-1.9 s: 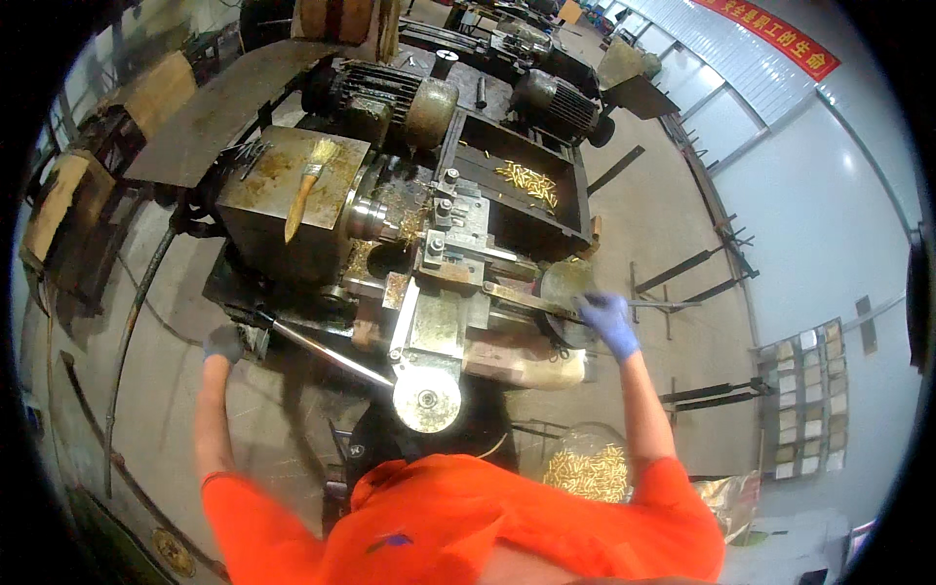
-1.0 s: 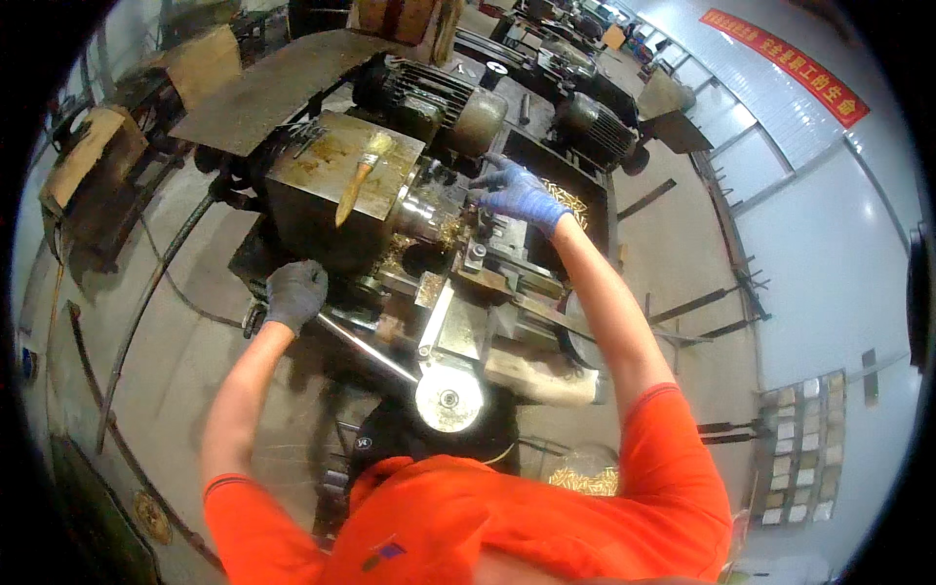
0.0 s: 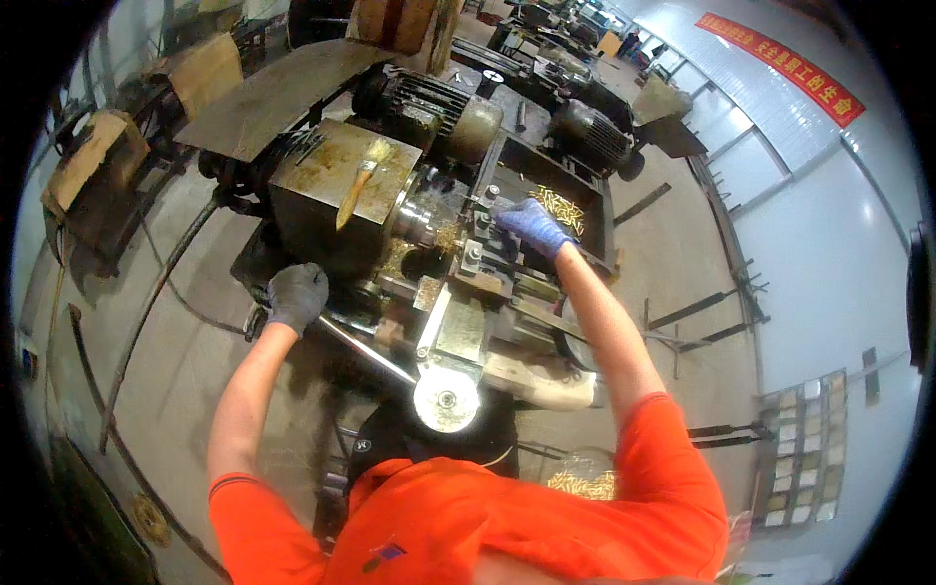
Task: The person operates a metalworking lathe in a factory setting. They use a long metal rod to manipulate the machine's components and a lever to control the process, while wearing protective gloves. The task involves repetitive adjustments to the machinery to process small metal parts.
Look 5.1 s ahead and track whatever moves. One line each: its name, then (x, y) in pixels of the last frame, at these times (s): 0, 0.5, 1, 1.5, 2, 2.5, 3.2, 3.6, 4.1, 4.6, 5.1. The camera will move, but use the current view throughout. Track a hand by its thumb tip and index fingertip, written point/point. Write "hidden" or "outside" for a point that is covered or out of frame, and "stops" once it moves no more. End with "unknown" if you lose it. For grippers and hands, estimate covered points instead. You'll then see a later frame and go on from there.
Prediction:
long steel chuck lever: (143, 310) (143, 310) (160, 294) (203, 337) (212, 345) stops
left hand: (322, 274)/(318, 277) (289, 267)/(286, 260) (125, 340)/(131, 366) (199, 393)/(190, 403) (317, 230)/(300, 195) (367, 216)/(363, 200) (446, 229)/(444, 224) (449, 210)/(445, 206) (443, 197)/(440, 190) (362, 157)/(359, 136) (318, 175)/(311, 148)
right hand: (498, 211)/(507, 218) (481, 220)/(487, 220) (408, 246)/(431, 237) (435, 242)/(467, 242) (533, 301)/(546, 285) (528, 420)/(533, 417) (535, 420)/(542, 416) (540, 422)/(545, 419) (541, 428)/(547, 426) (584, 444)/(586, 442) (592, 482)/(596, 487)

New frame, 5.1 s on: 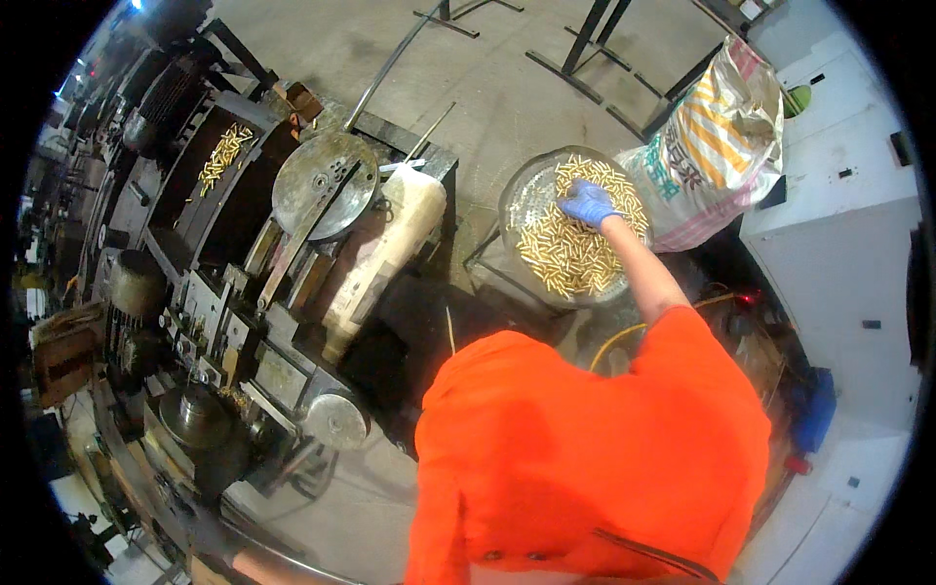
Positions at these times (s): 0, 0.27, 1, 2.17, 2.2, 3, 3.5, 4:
long steel chuck lever: (278, 556) (278, 556) (278, 556) (278, 556) (278, 556) (278, 556) (295, 569) (293, 575)
left hand: (180, 490)/(167, 485) (198, 534)/(187, 527) (234, 544)/(223, 541) (279, 391)/(297, 386) (279, 391)/(296, 385) (300, 569)/(302, 572) (337, 556)/(345, 559) (339, 556)/(344, 558)
right hand: (558, 199)/(571, 191) (547, 183)/(556, 179) (537, 180)/(548, 180) (316, 411)/(300, 402) (314, 412)/(299, 403) (224, 407)/(214, 383) (225, 382)/(214, 364) (230, 382)/(219, 366)

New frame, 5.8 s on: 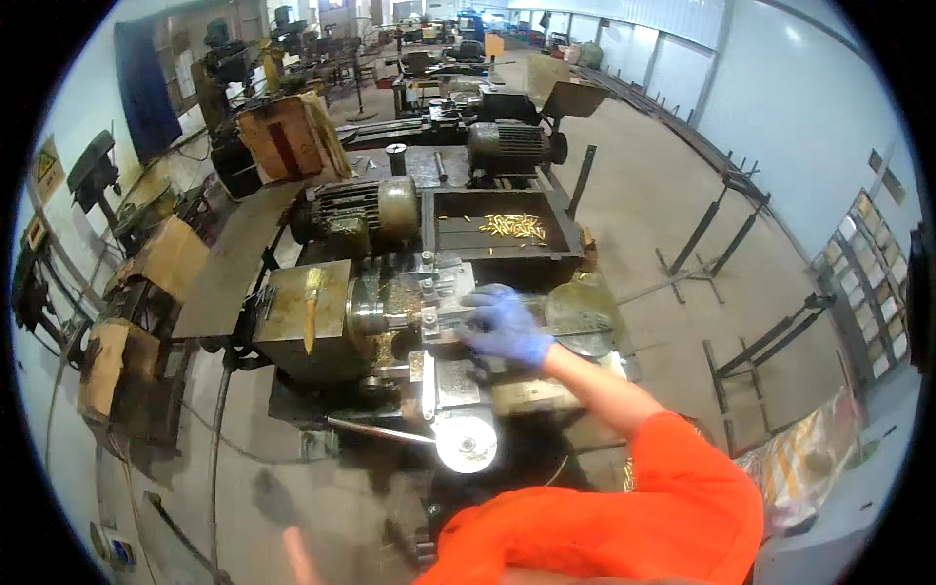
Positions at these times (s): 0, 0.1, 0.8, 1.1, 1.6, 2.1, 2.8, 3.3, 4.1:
long feed lever on a round disc: (654, 287) (654, 287) (654, 287) (654, 287) (654, 287) (686, 322) (685, 390) (681, 396) (667, 352)
left hand: (266, 477)/(255, 473) (292, 467)/(281, 464) (316, 443)/(303, 443) (305, 431)/(295, 429) (309, 401)/(308, 400) (316, 388)/(314, 387) (306, 385)/(304, 388) (307, 380)/(304, 383) (311, 391)/(308, 392)
right hand: (462, 335)/(469, 324) (489, 333)/(497, 323) (622, 374)/(632, 376) (623, 373)/(632, 375) (642, 319)/(646, 295) (675, 332)/(682, 329) (718, 421)/(727, 423) (711, 431)/(722, 433) (672, 362)/(680, 352)

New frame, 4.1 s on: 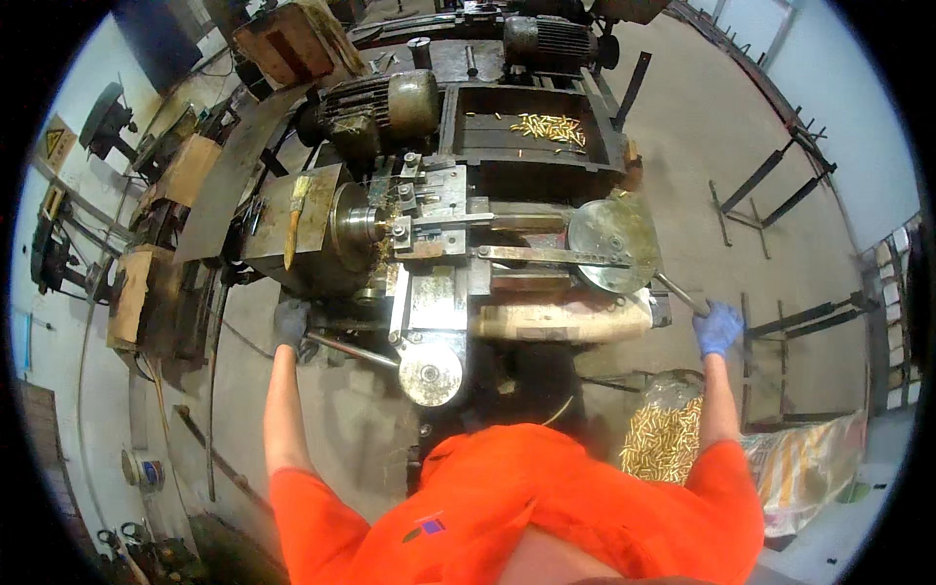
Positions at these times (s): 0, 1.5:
long feed lever on a round disc: (693, 304) (711, 320)
chrome lever with round hub: (348, 348) (355, 414)
lathe carriage with tool posts: (430, 218) (425, 244)
left hand: (307, 305)/(305, 306) (303, 415)/(306, 415)
right hand: (698, 311)/(709, 301) (748, 356)/(754, 358)

